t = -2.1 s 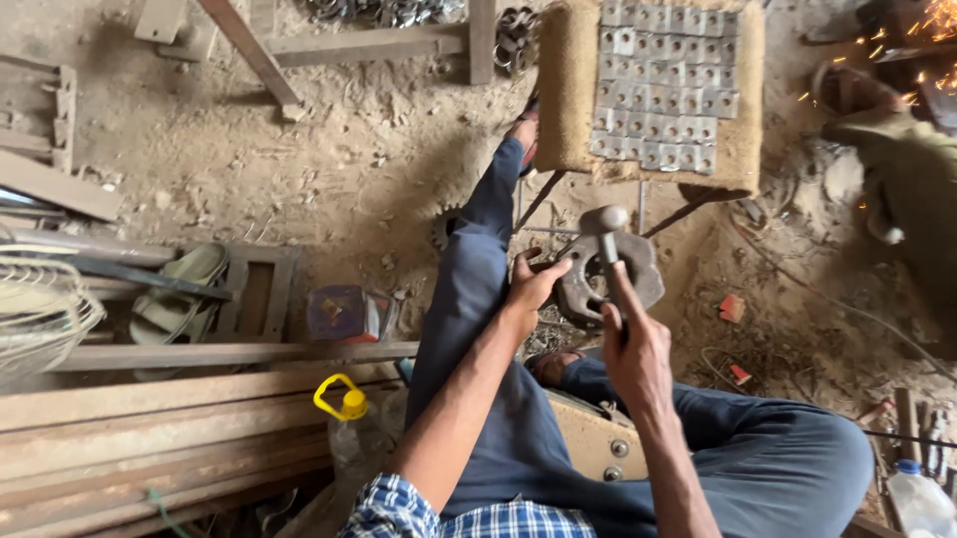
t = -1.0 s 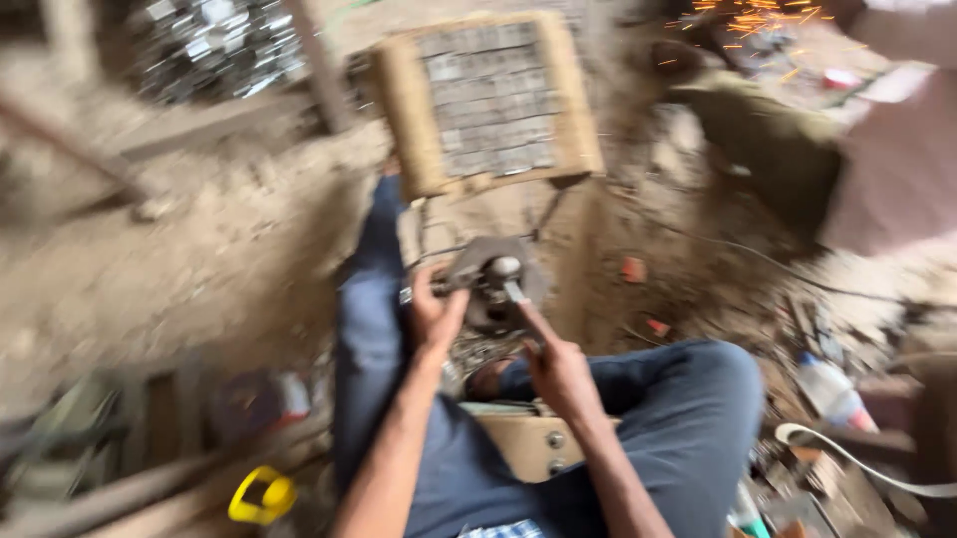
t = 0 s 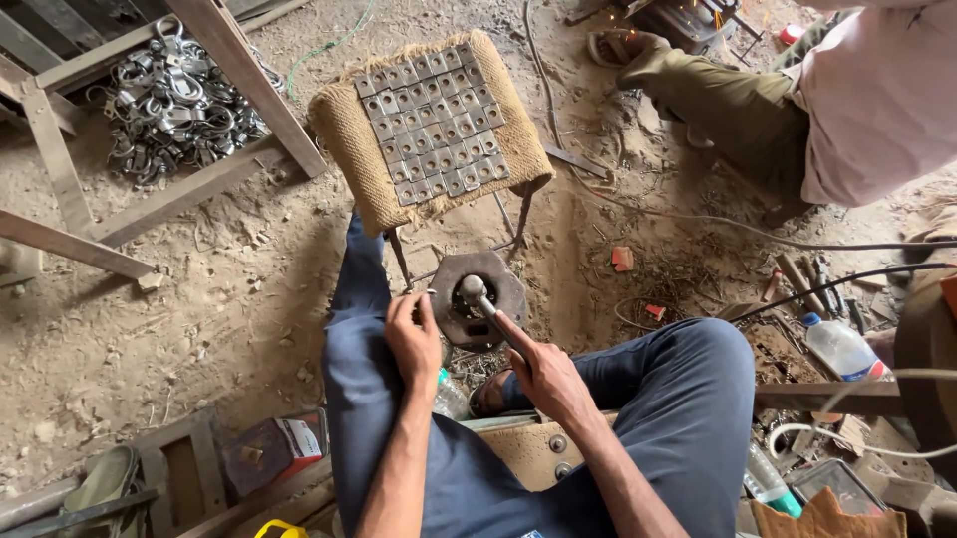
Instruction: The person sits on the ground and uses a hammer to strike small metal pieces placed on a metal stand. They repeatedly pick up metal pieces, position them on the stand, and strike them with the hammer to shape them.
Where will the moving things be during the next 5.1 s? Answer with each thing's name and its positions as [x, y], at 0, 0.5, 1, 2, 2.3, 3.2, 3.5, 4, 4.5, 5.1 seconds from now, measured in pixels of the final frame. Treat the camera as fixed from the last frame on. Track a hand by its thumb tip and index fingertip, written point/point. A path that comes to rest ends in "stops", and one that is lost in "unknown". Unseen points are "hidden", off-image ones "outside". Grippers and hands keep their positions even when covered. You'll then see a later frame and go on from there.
left hand: [425, 296]/[424, 294] [430, 302]/[423, 299] [437, 310]/[424, 291] [446, 314]/[438, 305] [439, 310]/[429, 306] [387, 307]/[392, 300] [381, 308]/[399, 291] [414, 302]/[421, 293] [441, 312]/[426, 306] [404, 301]/[414, 300]
right hand: [509, 354]/[500, 306] [507, 353]/[500, 305] [505, 354]/[499, 306] [509, 357]/[503, 309] [512, 358]/[504, 308] [505, 351]/[495, 308] [484, 349]/[473, 309] [483, 361]/[465, 319] [502, 352]/[498, 310] [508, 357]/[494, 314]

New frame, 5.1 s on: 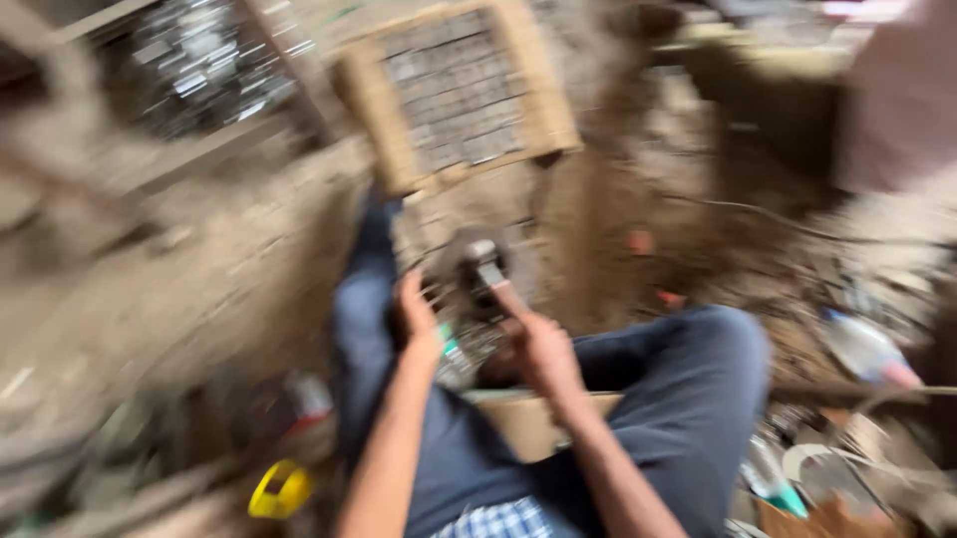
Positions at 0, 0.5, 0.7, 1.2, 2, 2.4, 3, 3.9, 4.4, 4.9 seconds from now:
ball-peen hammer: [501, 291] [516, 289] [508, 292] [506, 300] [534, 309] [553, 300] [563, 320] stops
small square metal plate with hole: [441, 279] [441, 279] [441, 279] [434, 272] [421, 262] [439, 257] [472, 286] [504, 177] [519, 127] [517, 128]
left hand: [411, 269]/[422, 269] [395, 270]/[412, 251] [387, 269]/[412, 250] [422, 266]/[432, 269] [431, 263]/[429, 257] [450, 263]/[444, 250] [486, 281]/[487, 274] [443, 257]/[440, 246] stops
right hand: [512, 331]/[500, 287] [499, 321]/[495, 280] [490, 328]/[484, 284] [497, 336]/[488, 294] [526, 330]/[517, 284] [567, 286]/[569, 257] [495, 299]/[486, 286] [544, 110]/[541, 108] [536, 113]/[533, 106] [537, 116]/[533, 106]

